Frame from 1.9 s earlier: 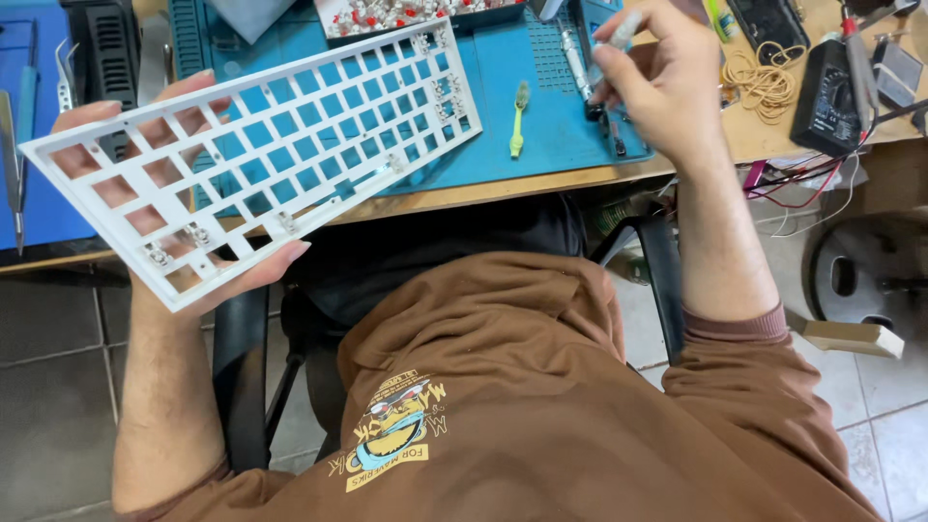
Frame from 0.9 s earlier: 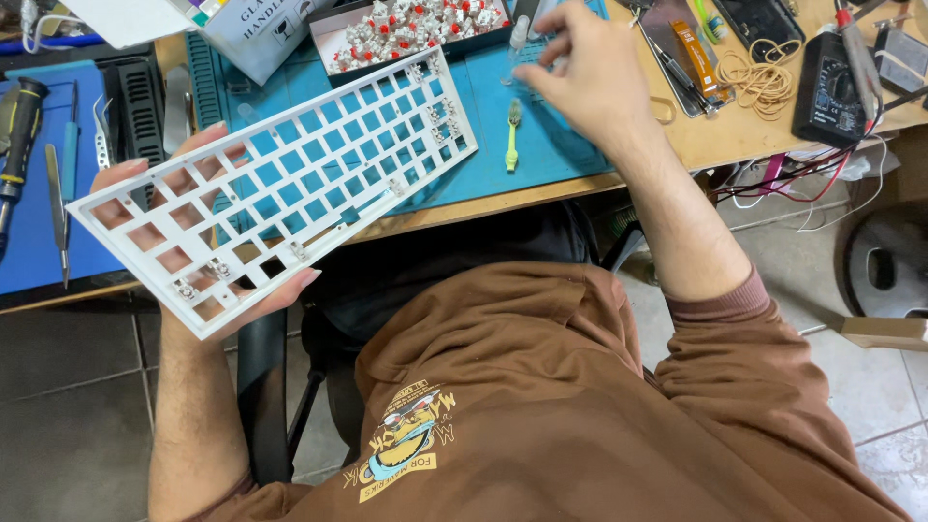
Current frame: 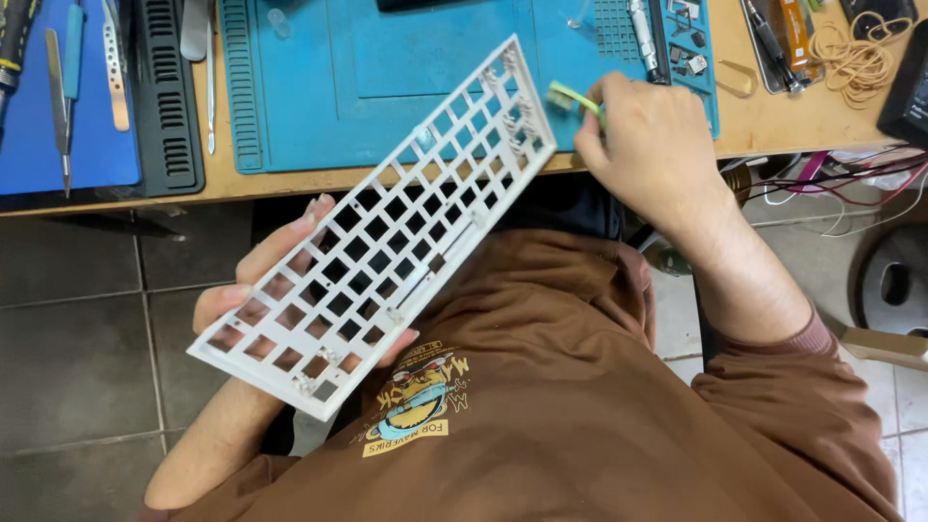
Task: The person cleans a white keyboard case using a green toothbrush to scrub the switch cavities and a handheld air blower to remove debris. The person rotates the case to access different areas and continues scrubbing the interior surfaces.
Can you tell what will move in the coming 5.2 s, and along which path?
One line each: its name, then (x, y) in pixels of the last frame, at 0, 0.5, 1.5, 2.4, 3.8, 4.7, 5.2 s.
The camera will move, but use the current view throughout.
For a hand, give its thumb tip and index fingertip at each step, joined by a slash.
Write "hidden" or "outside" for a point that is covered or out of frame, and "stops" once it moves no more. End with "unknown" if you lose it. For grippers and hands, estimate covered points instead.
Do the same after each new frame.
white keyboard case: (389, 232) (380, 202) (394, 212) (397, 215) (379, 208) (391, 207) (392, 206)
green toothbrush: (583, 101) (568, 191) (536, 174) (542, 182) (569, 135) stops
left hand: (415, 356)/(243, 297) (395, 309)/(248, 249) (406, 304)/(277, 274) (406, 310)/(289, 288) (391, 305)/(288, 232) (397, 306)/(275, 274) (398, 303)/(293, 257)
right hand: (597, 124)/(610, 113) (573, 208)/(568, 192) (541, 212)/(546, 184) (556, 215)/(554, 193) (590, 153)/(584, 143) (581, 149)/(574, 144) (581, 152)/(584, 151)

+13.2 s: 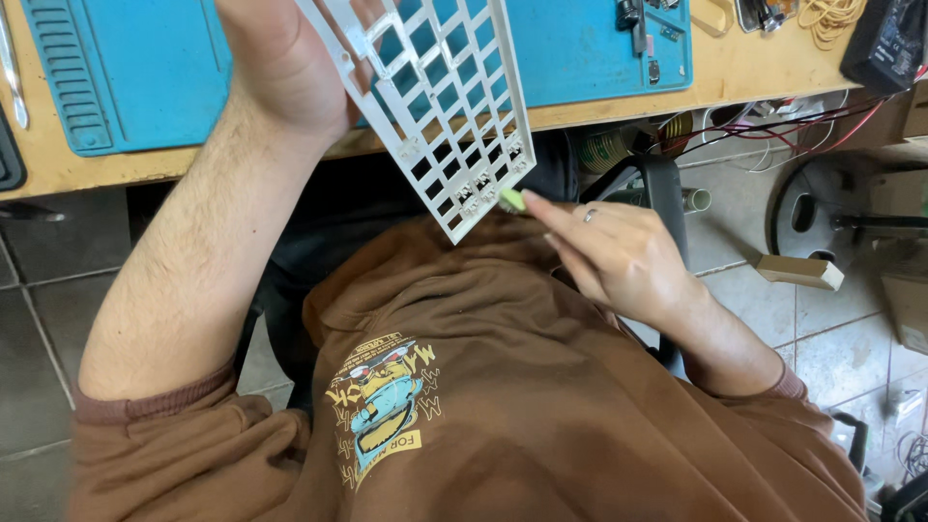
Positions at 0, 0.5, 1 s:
green toothbrush: (525, 207) (560, 174) (542, 176)
left hand: outside/(365, 46) outside/(351, 34) outside/(349, 18)
right hand: (558, 227)/(536, 195) (597, 188)/(558, 176) (574, 163)/(564, 166)

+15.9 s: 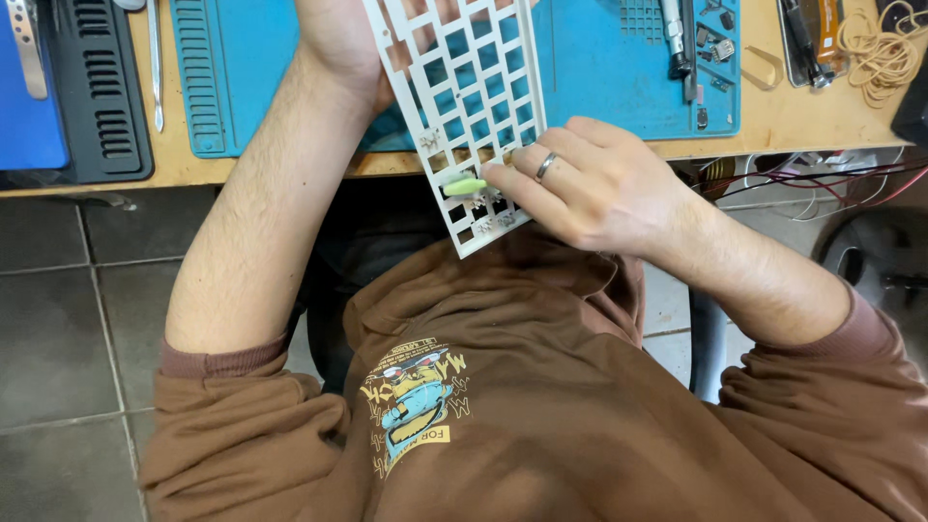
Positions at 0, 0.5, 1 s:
green toothbrush: (481, 184) (492, 125) (476, 175)
right hand: (517, 174)/(491, 171) (523, 132)/(505, 129) (516, 156)/(496, 148)

